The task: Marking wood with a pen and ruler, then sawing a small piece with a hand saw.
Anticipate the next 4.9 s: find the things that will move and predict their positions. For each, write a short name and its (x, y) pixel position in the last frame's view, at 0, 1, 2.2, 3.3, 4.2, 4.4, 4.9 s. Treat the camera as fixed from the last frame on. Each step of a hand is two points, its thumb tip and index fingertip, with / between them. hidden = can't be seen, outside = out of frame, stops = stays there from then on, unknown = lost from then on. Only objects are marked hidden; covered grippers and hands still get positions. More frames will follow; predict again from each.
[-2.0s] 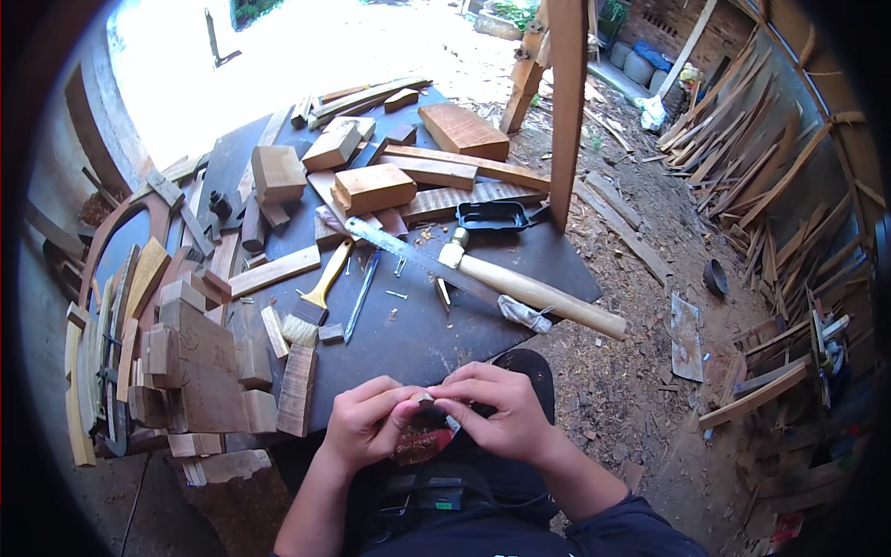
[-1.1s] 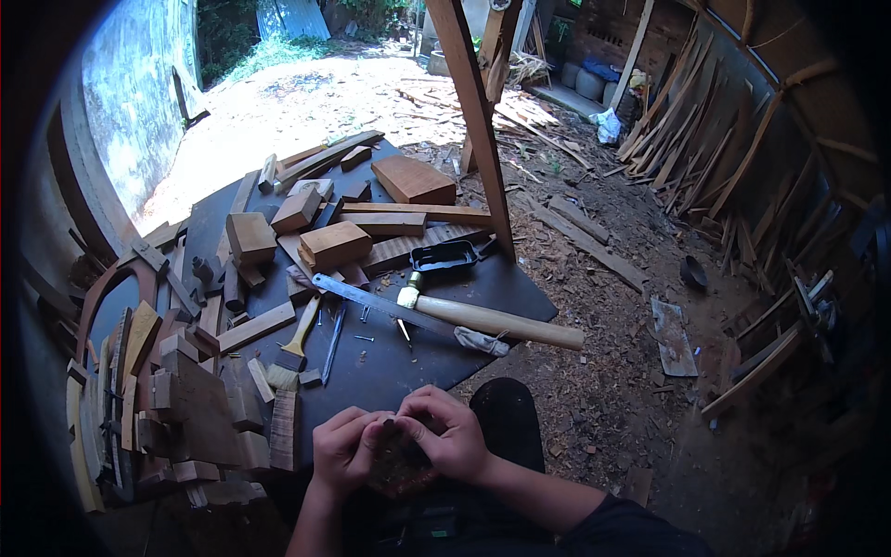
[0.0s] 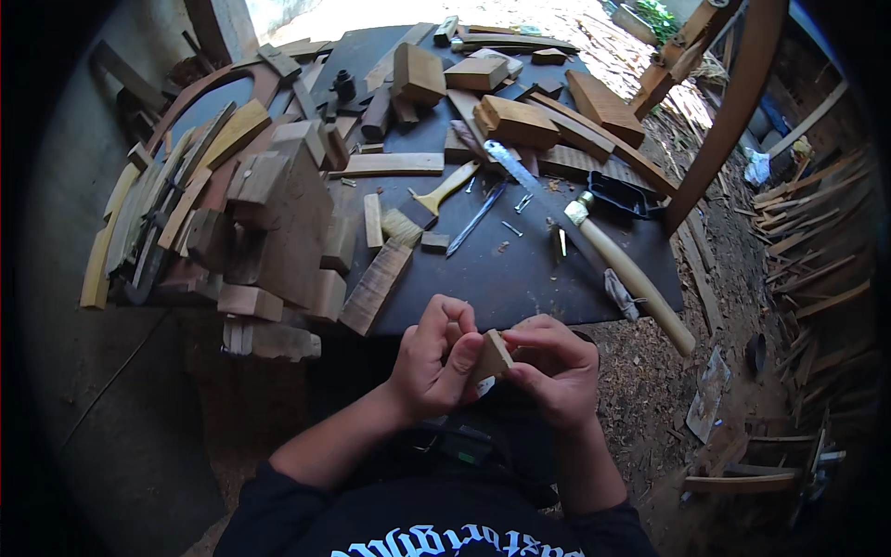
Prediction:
light wooden slat with a hole and pen lines: (493, 356) (332, 263) (306, 256) (312, 266) (317, 263) (313, 263) (341, 245)
grey striped wooden block: (376, 287) (376, 287) (376, 287) (376, 287) (365, 311) (374, 311) (408, 300)
left hand: (477, 340)/(466, 330) (297, 326)/(204, 251) (285, 314)/(254, 265) (252, 325)/(238, 255) (267, 311)/(249, 253) (260, 311)/(245, 252) (279, 301)/(263, 235)
right hand: (498, 375)/(501, 338) (349, 288)/(307, 254) (332, 281)/(289, 249) (417, 173)/(399, 162) (394, 306)/(370, 284) (405, 304)/(385, 283) (430, 325)/(417, 240)

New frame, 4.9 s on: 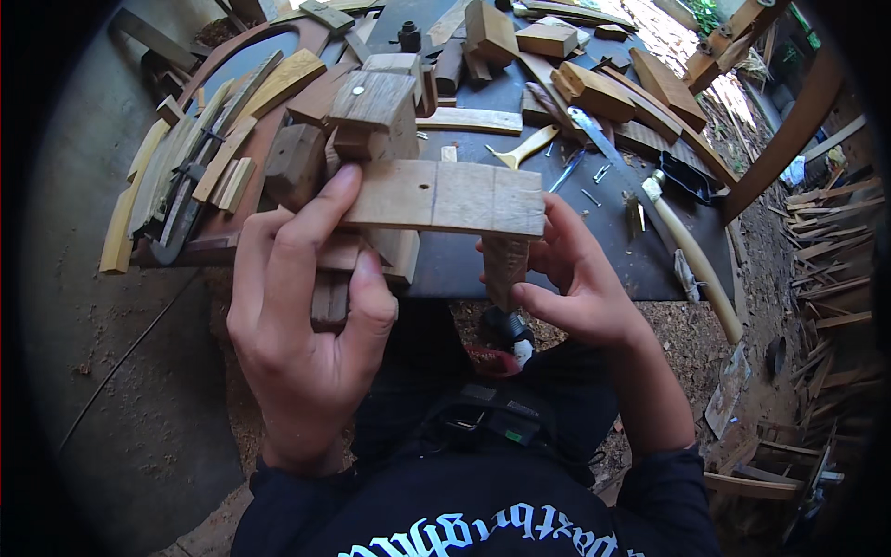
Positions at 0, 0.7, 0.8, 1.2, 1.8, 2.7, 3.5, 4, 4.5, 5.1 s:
light wooden slat with a hole and pen lines: (443, 196) (422, 203) (420, 202) (418, 217) (424, 204) (428, 209) (396, 218) (398, 213) (388, 213) (357, 203)
grey striped wooden block: (504, 265) (421, 252) (407, 248) (391, 161) (389, 145) (387, 145) (362, 150) (361, 146) (356, 147) (338, 136)
left hand: (356, 261)/(341, 179) (335, 269)/(315, 182) (332, 268)/(308, 181) (338, 279)/(309, 188) (338, 268)/(315, 180) (345, 262)/(325, 185) (377, 280)/(313, 203) (378, 273)/(325, 197) (370, 268)/(321, 208) (361, 252)/(301, 204)
right hand: (514, 293)/(503, 200) (450, 242)/(422, 177) (456, 226)/(431, 161) (442, 198)/(416, 149) (473, 177)/(424, 118) (432, 183)/(427, 99) (402, 199)/(403, 107) (402, 195)/(402, 107) (395, 199)/(396, 106) (555, 181)/(547, 149)

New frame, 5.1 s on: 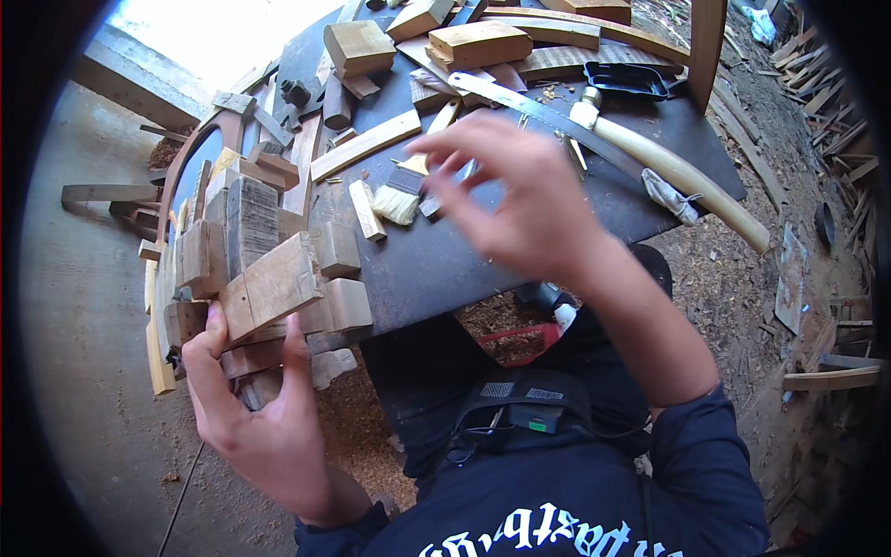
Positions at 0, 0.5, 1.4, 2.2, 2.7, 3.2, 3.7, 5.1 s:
light wooden slat with a hole and pen lines: (269, 290) (296, 267) (284, 265) (282, 267) (281, 264) (277, 261) (290, 253) (530, 235)
grey striped wooden block: (252, 230) (266, 224) (280, 310) (278, 315) (279, 315) (273, 310) (264, 210) (431, 246)
blue ballpoint pen: (461, 150) (465, 142) (319, 290) (312, 304) (313, 306) (307, 290) (412, 213) (608, 199)
left hand: (290, 324)/(227, 314) (303, 321)/(243, 311) (302, 313)/(244, 308) (304, 317)/(236, 313) (305, 316)/(237, 312) (302, 314)/(233, 307) (295, 311)/(228, 295) (472, 273)/(454, 221)
right hand: (445, 170)/(419, 143) (482, 173)/(474, 168) (342, 310)/(315, 264) (341, 315)/(306, 265) (330, 309)/(302, 272) (330, 301)/(295, 268) (351, 276)/(301, 208) (583, 216)/(584, 181)

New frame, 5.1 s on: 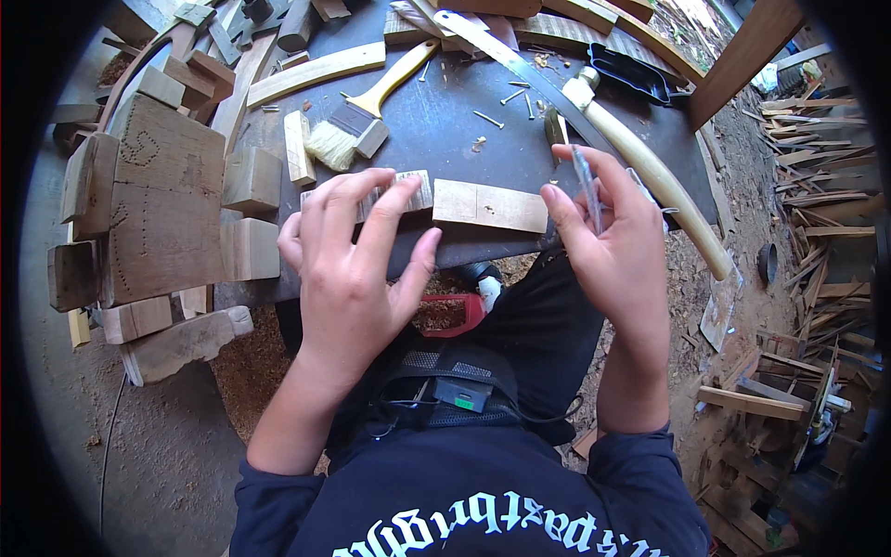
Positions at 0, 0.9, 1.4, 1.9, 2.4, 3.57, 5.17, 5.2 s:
grey striped wooden block: (373, 199) (331, 196) stops
blue ballpoint pen: (586, 188) (584, 226) (581, 222) (587, 229) (588, 224) (583, 224) (618, 174) (607, 160)
left hand: (414, 237)/(407, 174) (461, 237)/(456, 200) stops
right hand: (555, 199)/(564, 162) (517, 211)/(521, 207) (512, 208)/(520, 208) (518, 214)/(526, 215) (519, 221)/(529, 222) (510, 212)/(514, 214) (527, 173)/(562, 208) (517, 168)/(555, 190)

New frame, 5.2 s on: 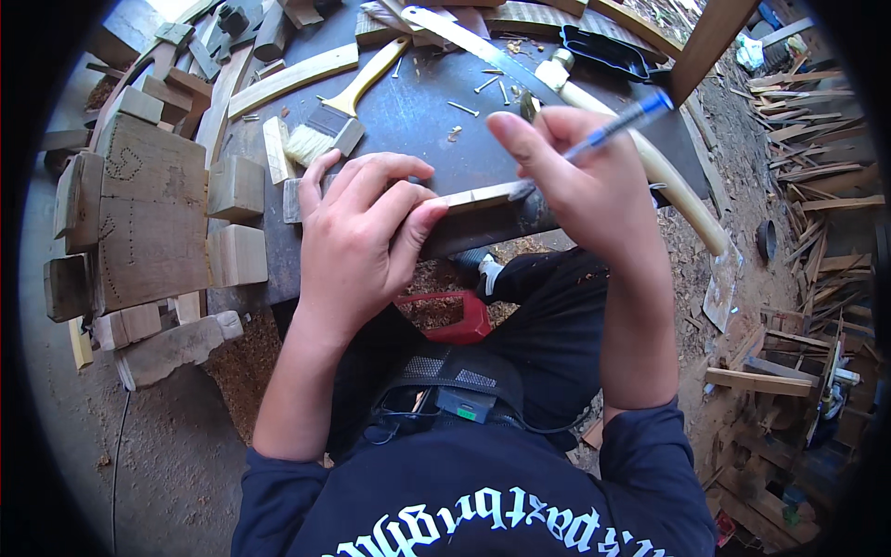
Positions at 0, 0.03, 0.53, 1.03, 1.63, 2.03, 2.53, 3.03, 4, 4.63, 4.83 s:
light wooden slat with a hole and pen lines: (473, 201) (475, 200) (465, 188) (476, 208) (494, 209) (492, 208) (514, 205) stops
blue ballpoint pen: (592, 142) (580, 130) (439, 117) stops
wooden block robot figure: (153, 216) (153, 216) (153, 216) (153, 216) (153, 216) (153, 216) (153, 216) (153, 216) (153, 216) (208, 195) (183, 177)
left hand: (442, 212)/(426, 192) (439, 211)/(422, 192) (443, 216)/(423, 180) (424, 218)/(437, 202) (435, 230)/(436, 211) (444, 241)/(437, 201) (335, 290)/(335, 284) (353, 303)/(356, 297) (369, 283)/(359, 266) (300, 269)/(239, 246) (281, 244)/(242, 229)
right hand: (497, 149)/(538, 182) (488, 146)/(530, 166) (496, 190)/(491, 144) (513, 225)/(501, 200) (538, 225)/(525, 208) (525, 229)/(514, 190) (558, 226)/(550, 198) (557, 216)/(553, 182) (589, 138)/(586, 101) (572, 98)/(556, 63) (573, 101)/(559, 66)

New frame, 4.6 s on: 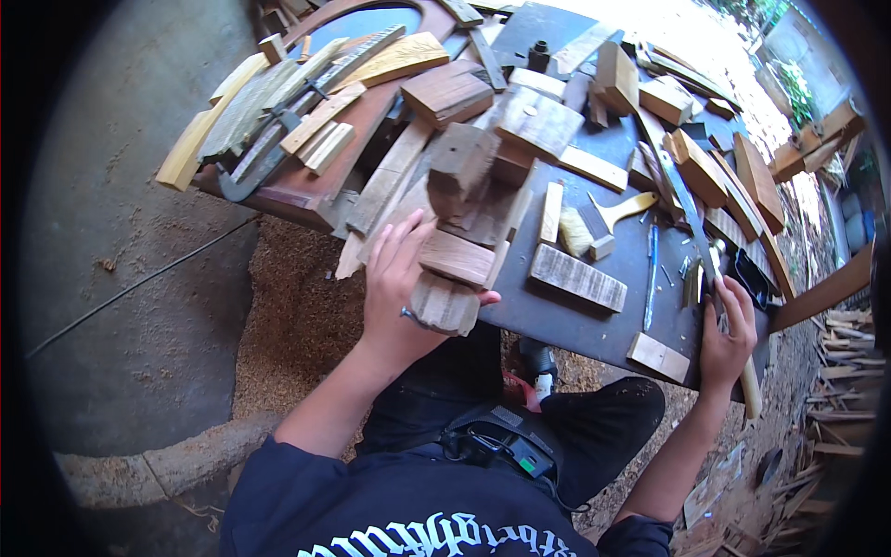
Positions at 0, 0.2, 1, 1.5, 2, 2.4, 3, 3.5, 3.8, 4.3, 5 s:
wooden block robot figure: (484, 202) (483, 172) (546, 89) (554, 89) (549, 89) (534, 86) (530, 72) (515, 66) (560, 93) (548, 86) (543, 90)
left hand: (485, 304)/(445, 247) (491, 278)/(466, 240) (504, 160)/(495, 124) (509, 158)/(498, 118) (509, 165)/(510, 122) (495, 159)/(492, 113) (464, 80)/(456, 64) (449, 82)/(440, 65) (499, 95)/(490, 78) (483, 96)/(473, 77) (481, 99)/(473, 81)

